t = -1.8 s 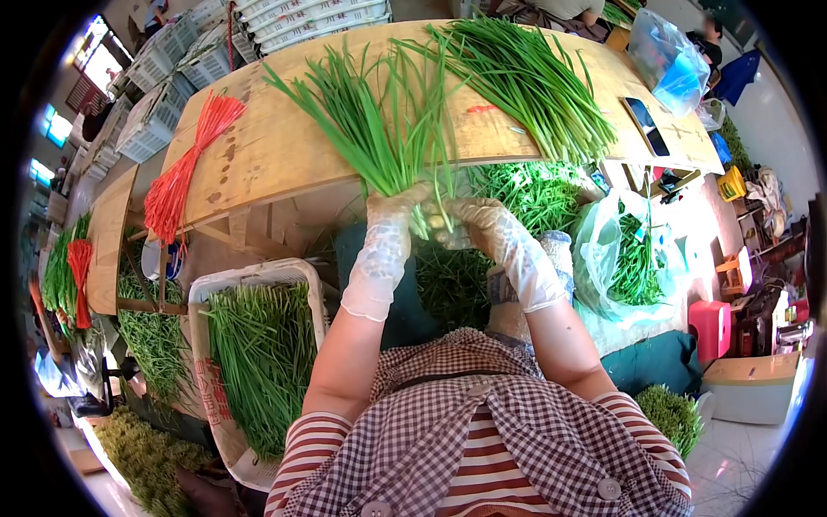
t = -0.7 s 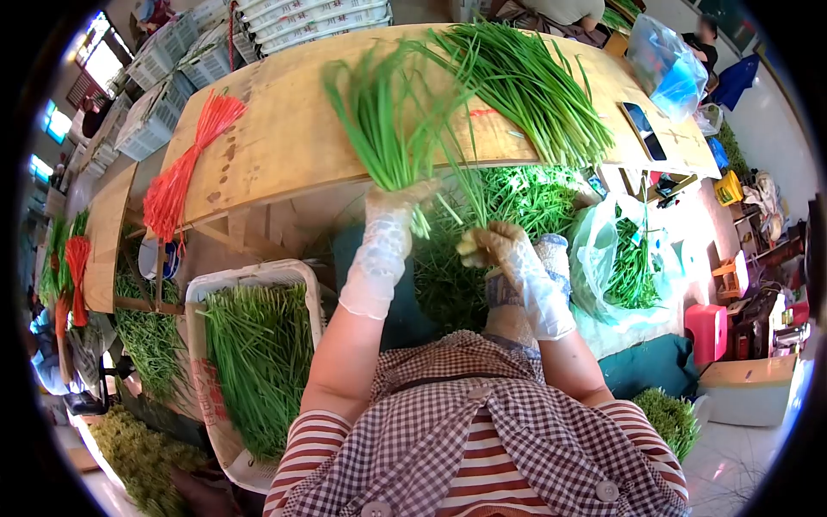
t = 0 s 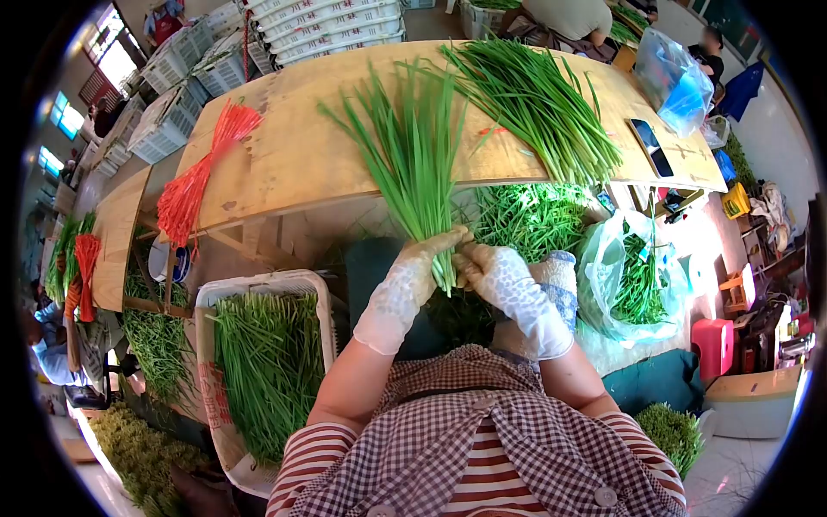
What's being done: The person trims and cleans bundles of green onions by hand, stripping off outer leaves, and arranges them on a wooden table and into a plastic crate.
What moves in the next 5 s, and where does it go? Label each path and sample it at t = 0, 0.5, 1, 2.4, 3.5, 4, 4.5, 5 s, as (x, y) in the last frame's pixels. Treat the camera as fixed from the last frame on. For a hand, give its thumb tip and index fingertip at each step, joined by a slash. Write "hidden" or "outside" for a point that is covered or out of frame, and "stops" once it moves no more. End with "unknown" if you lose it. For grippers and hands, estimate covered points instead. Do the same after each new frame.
bunch of green onions: (416, 174) (464, 78) (413, 127) (421, 153) (406, 151) (428, 153) (461, 228) (437, 277)
left hand: (457, 234)/(464, 232) (417, 128)/(424, 124) (464, 162)/(475, 160) (464, 203)/(463, 198) (454, 200)/(454, 197) (466, 198)/(474, 196) (432, 319)/(422, 311) (422, 357)/(415, 352)
right hand: (458, 264)/(461, 260) (400, 146)/(416, 109) (503, 187)/(512, 161) (473, 223)/(474, 227) (504, 244)/(502, 237) (471, 230)/(483, 216) (466, 251)/(469, 241) (424, 329)/(424, 305)

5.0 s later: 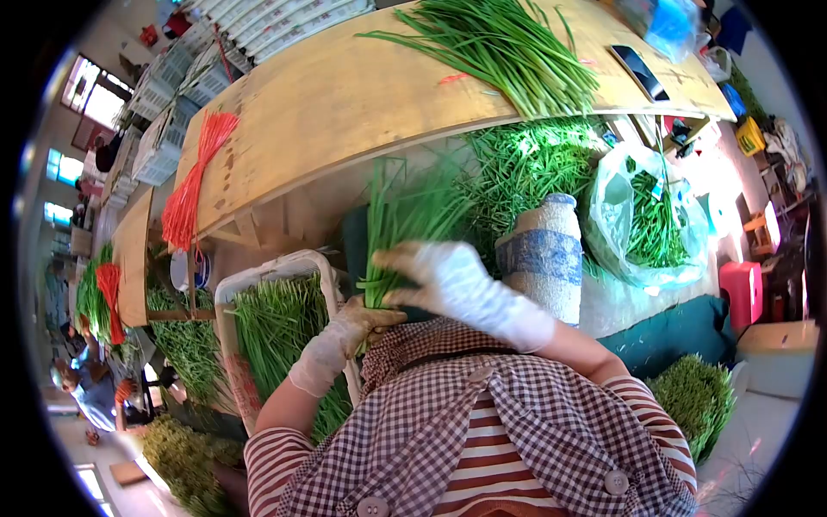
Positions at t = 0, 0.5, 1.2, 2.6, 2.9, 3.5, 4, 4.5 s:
bunch of green onions: (401, 233) (384, 255) (390, 232) outside (496, 28) (496, 29) hidden hidden
left hand: (403, 318)/(397, 313) (363, 363)/(368, 339) (359, 363)/(365, 348) (518, 259)/(519, 197) (499, 259)/(496, 205) (476, 177)/(470, 154) (392, 329)/(375, 299) (256, 339)/(235, 345)
right hand: (390, 287)/(388, 263) (593, 182)/(589, 176) (478, 280)/(465, 258) outside (505, 48)/(543, 39) (574, 45)/(577, 34) (446, 284)/(436, 257) (335, 323)/(326, 302)

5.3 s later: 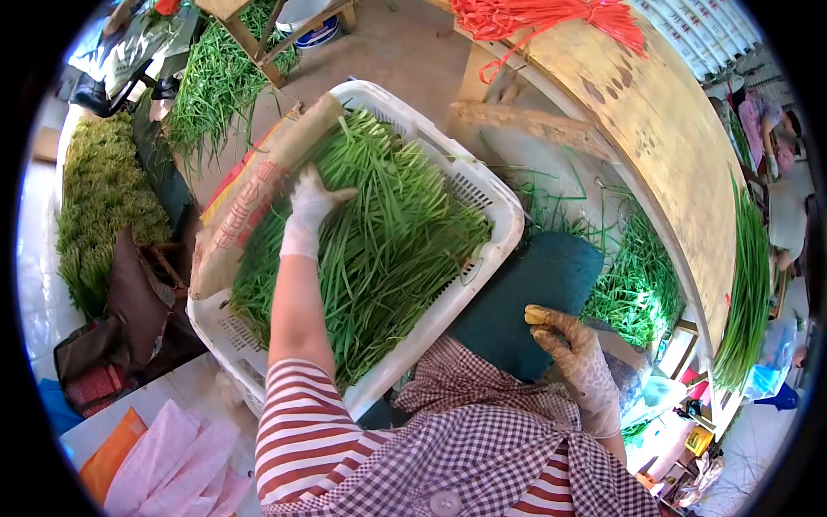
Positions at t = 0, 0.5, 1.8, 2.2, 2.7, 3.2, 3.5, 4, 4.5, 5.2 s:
thick bunch of green onions: hidden (335, 220) (403, 272) (413, 270) (395, 270) (400, 285) (401, 295) (520, 414) hidden (712, 365)
left hand: (349, 192)/(309, 162) (350, 242)/(307, 222) (427, 239)/(408, 195) (417, 214)/(417, 204) (387, 192)/(379, 174) (431, 224)/(430, 219) (363, 177)/(357, 178) (383, 217)/(381, 184) (370, 299)/(333, 290) (664, 372)/(681, 370)
right hand: (539, 336)/(537, 311) (401, 230)/(428, 197) (435, 224)/(436, 211) (432, 221)/(432, 208) (437, 212)/(437, 204) (442, 224)/(438, 216) (442, 239)/(449, 226) (604, 392)/(636, 354) unknown

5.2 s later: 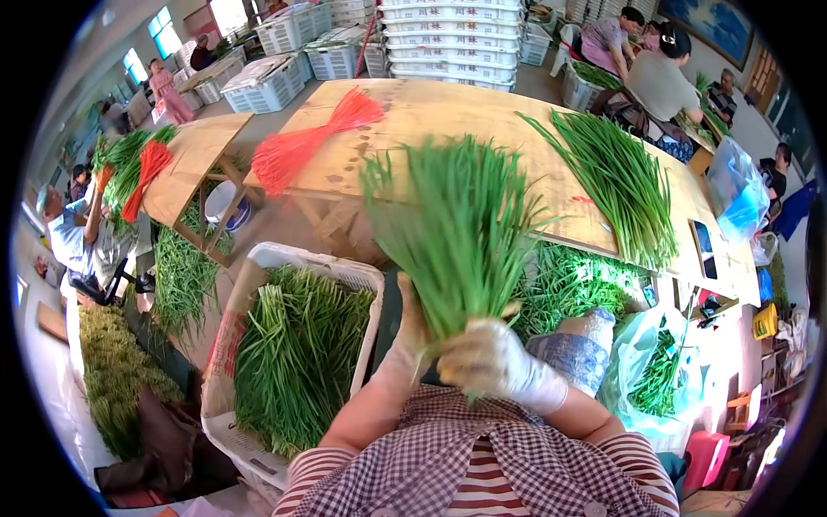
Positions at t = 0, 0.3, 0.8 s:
thick bunch of green onions: (459, 252) (433, 136) (491, 70)
left hand: (412, 288)/(474, 281) (459, 94)/(460, 94) (521, 81)/(510, 52)
right hand: (453, 388)/(445, 377) (540, 386)/(534, 343) (464, 123)/(488, 72)

